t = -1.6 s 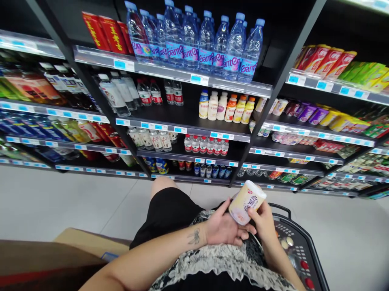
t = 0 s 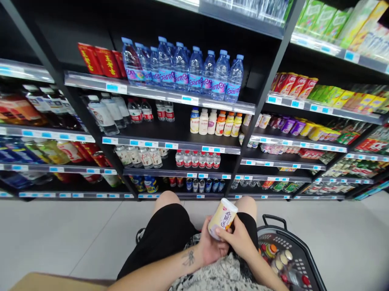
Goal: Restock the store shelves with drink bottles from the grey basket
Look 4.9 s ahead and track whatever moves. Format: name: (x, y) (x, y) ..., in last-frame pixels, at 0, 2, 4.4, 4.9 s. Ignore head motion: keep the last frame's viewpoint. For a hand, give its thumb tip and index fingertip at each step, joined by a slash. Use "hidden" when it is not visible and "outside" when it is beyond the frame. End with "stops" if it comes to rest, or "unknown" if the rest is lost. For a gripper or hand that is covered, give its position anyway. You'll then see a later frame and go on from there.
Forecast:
pale yellow and white milk tea cup: (222, 219) (269, 126) (264, 119) (264, 119)
right hand: (217, 229)/(222, 217) (259, 128)/(272, 127) unknown

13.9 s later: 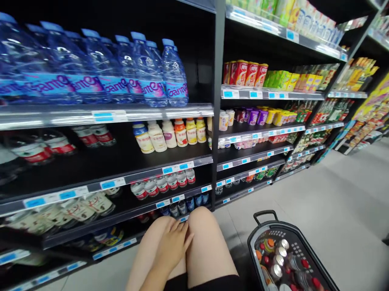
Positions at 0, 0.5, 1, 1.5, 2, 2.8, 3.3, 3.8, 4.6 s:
small water bottle with red cap and label: hidden hidden (287, 254) (190, 196) (177, 192) (199, 189) (198, 197) (182, 190) (185, 186)
left hand: (192, 232)/(191, 223) (185, 233)/(188, 220) (225, 215)/(229, 211) (182, 207)/(202, 199) (166, 191)/(192, 190) (194, 189)/(207, 195) (191, 195)/(209, 200) (190, 198)/(183, 190) (188, 193)/(177, 183)

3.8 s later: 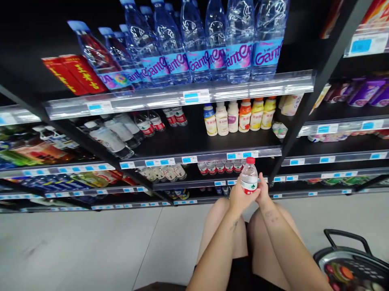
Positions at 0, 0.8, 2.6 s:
left hand: (260, 190)/(249, 177) (256, 183)/(245, 170) (248, 175)/(254, 176)
right hand: (258, 172)/(244, 174) (254, 166)/(237, 169) unknown

